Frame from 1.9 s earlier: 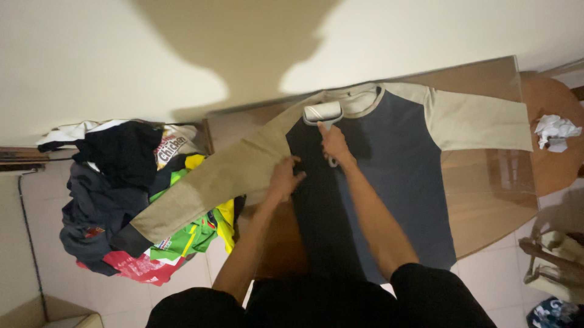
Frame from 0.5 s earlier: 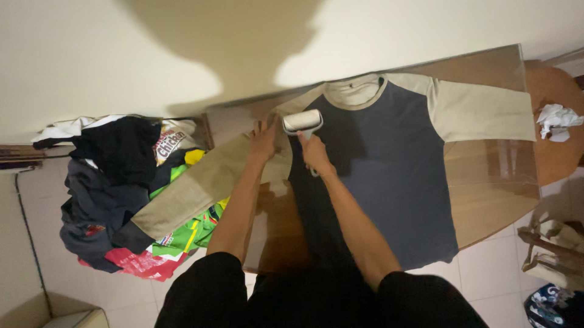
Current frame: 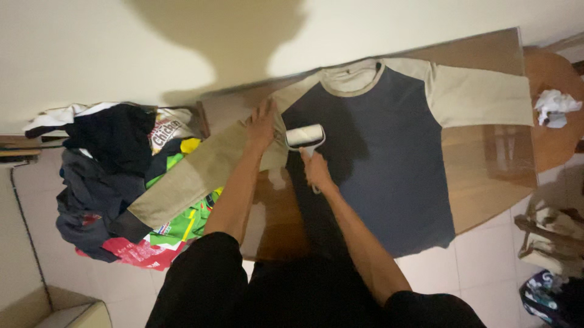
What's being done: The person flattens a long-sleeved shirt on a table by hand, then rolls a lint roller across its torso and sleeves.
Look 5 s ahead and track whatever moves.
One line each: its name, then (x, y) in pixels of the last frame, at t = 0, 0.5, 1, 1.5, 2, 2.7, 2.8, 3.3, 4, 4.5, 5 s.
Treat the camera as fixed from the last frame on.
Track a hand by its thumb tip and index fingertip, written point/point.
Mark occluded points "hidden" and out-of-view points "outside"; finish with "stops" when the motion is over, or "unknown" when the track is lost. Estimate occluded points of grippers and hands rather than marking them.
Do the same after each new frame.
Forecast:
white lint roller: (305, 138) (307, 147) (309, 179) (314, 198) (314, 209) (324, 244) (322, 243) (318, 239) (323, 247) (324, 266) (332, 286)
left hand: (277, 134)/(271, 99) (286, 144)/(292, 131) (288, 167)/(288, 141) (287, 178)/(297, 157) (294, 197)/(306, 184) (300, 228)/(297, 212) (298, 237)/(292, 227) (316, 271)/(307, 265) (317, 280)/(311, 277) (320, 287)/(310, 272) (315, 290)/(309, 271)
right hand: (301, 147)/(305, 162) (305, 158)/(311, 170) (304, 188)/(311, 202) (311, 210)/(316, 217) (310, 223)/(316, 237) (320, 257)/(326, 264) (320, 256)/(326, 265) (315, 251)/(322, 264) (320, 260)/(326, 271) (321, 281)/(328, 279) (330, 300)/(336, 301)

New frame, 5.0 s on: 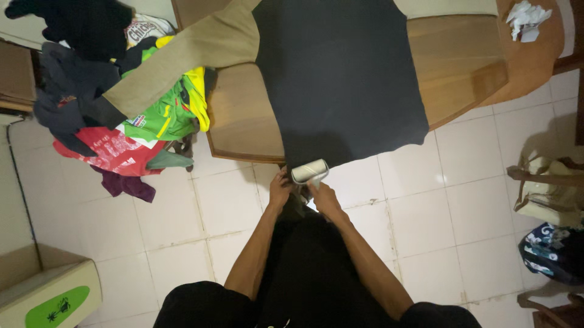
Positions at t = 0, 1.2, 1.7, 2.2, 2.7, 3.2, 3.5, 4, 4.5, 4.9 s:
white lint roller: (310, 172) (382, 44) (388, 40) (414, 34) (447, 33) (476, 36) (473, 25) (447, 32) (462, 36) (476, 38)
navy and beige long-sleeved shirt: (335, 53) (340, 49) (337, 45) (362, 41) (391, 45) (414, 49) (425, 41) (428, 39) (411, 53) (424, 52)
left hand: (296, 184)/(290, 168) (325, 74)/(307, 40) (336, 71)/(318, 32) (359, 67)/(342, 28) (391, 64)/(374, 25) (415, 59)/(403, 24) (375, 49)/(365, 23) (373, 44)/(364, 20) (387, 42)/outside (401, 25)/outside
right hand: (308, 181)/(316, 190) (386, 64)/(395, 45) (391, 57)/(398, 36) (416, 51)/(425, 32) (448, 49)/(457, 34) (476, 51)/(488, 41) (468, 42)/(475, 38) (445, 48)/(447, 43) (459, 51)/(462, 44) (471, 54)/(482, 45)

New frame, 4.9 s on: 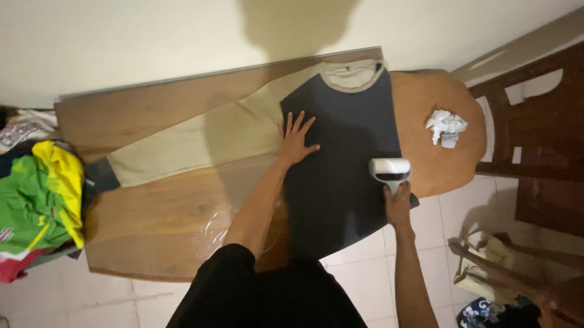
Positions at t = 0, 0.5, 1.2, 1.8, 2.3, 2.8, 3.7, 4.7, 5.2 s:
white lint roller: (391, 170) (366, 156) (319, 140) (286, 94) (275, 67) (146, 166) (130, 171) (166, 154) (192, 142)
navy and beige long-sleeved shirt: (351, 159) (365, 156) (353, 142) stops
left hand: (318, 151)/(312, 118) (217, 163)/(199, 146) (137, 179)/(129, 165) (140, 182)/(113, 167) (133, 191)/(108, 180) (125, 194)/(102, 177) (116, 194)/(91, 178) (147, 182)/(122, 169) (148, 179)/(123, 168)
right hand: (385, 187)/(396, 177) (365, 175)/(371, 166) (315, 158)/(329, 157) (280, 110)/(291, 118) (273, 83)/(285, 89) (149, 165)/(170, 155) (129, 166)/(156, 158) (170, 149)/(194, 144) (196, 139)/(216, 132)

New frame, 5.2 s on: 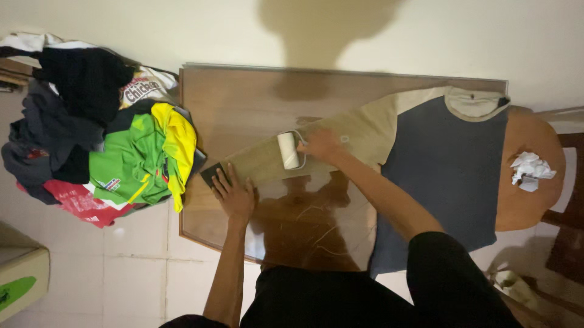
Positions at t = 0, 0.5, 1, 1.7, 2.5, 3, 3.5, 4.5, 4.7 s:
white lint roller: (291, 150) (306, 153) (336, 145) (366, 135) (400, 127) (387, 124) (411, 120) (386, 151) (375, 153)
left hand: (248, 179)/(229, 164) (285, 177)/(268, 155) (310, 171)/(294, 146) (331, 172)/(318, 142) (331, 174)/(316, 143) (346, 163)/(338, 138) (344, 174)/(339, 135) (343, 174)/(337, 133) (340, 173)/(333, 134)
right hand: (298, 149)/(314, 145) (312, 148)/(326, 144) (344, 142)/(361, 143) (374, 135)/(387, 137) (410, 127)/(424, 131) (396, 123)/(413, 123) (419, 118)/(437, 125) (394, 147)/(411, 150) (385, 148)/(401, 150)

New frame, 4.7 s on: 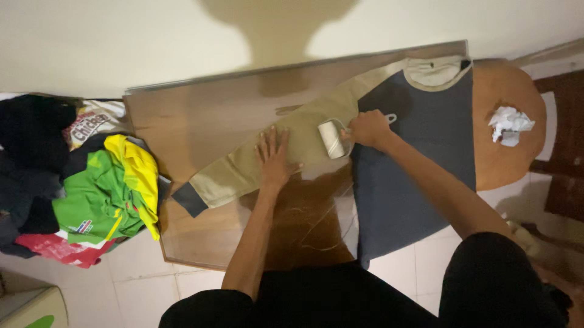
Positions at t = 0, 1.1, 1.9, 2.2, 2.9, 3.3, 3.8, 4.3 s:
white lint roller: (334, 139) (303, 140) (266, 153) (254, 161) (211, 185) (197, 195) (242, 186) (388, 189)
navy and beige long-sleeved shirt: (417, 159) (417, 159) (417, 159) (417, 159) (417, 159) (417, 159) (417, 159) (429, 169)
left hand: (300, 168)/(284, 130) (198, 204)/(180, 195) (194, 205)/(175, 194) (189, 208)/(171, 196) (187, 209)/(175, 201) (189, 207)/(176, 199) (188, 206)/(167, 201) (205, 180)/(175, 192)
right hand: (342, 134)/(361, 131) (309, 135)/(326, 130) (270, 149)/(288, 141) (258, 159)/(275, 148) (213, 183)/(229, 170) (198, 191)/(215, 181) (251, 188)/(264, 194) (382, 210)/(386, 208)

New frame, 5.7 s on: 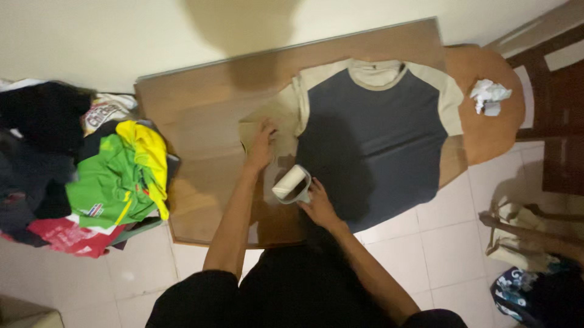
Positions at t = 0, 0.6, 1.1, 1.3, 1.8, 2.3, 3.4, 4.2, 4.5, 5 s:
white lint roller: (292, 185) (357, 172) (342, 159) (323, 163) (270, 165) (275, 157) (417, 118) (430, 101) (440, 91) (443, 88)
navy and beige long-sleeved shirt: (370, 150) (369, 152) (342, 151) (327, 153) (284, 155) (264, 150) (248, 166) (247, 176) stops
left hand: (273, 141)/(278, 126) (309, 149)/(307, 123) (274, 144)/(272, 127) (255, 144)/(254, 130) (201, 144)/(199, 123) (204, 142)/(189, 122) (331, 114)/(318, 93) (299, 125)/(275, 110) (306, 128)/(277, 106) (307, 129)/(281, 99)
right hand: (298, 202)/(296, 191) (359, 192)/(363, 177) (345, 178)/(352, 164) (327, 181)/(334, 167) (280, 182)/(283, 165) (281, 177)/(285, 160) (418, 136)/(427, 124) (426, 120)/(431, 109) (438, 110)/(439, 102) (441, 102)/(446, 92)

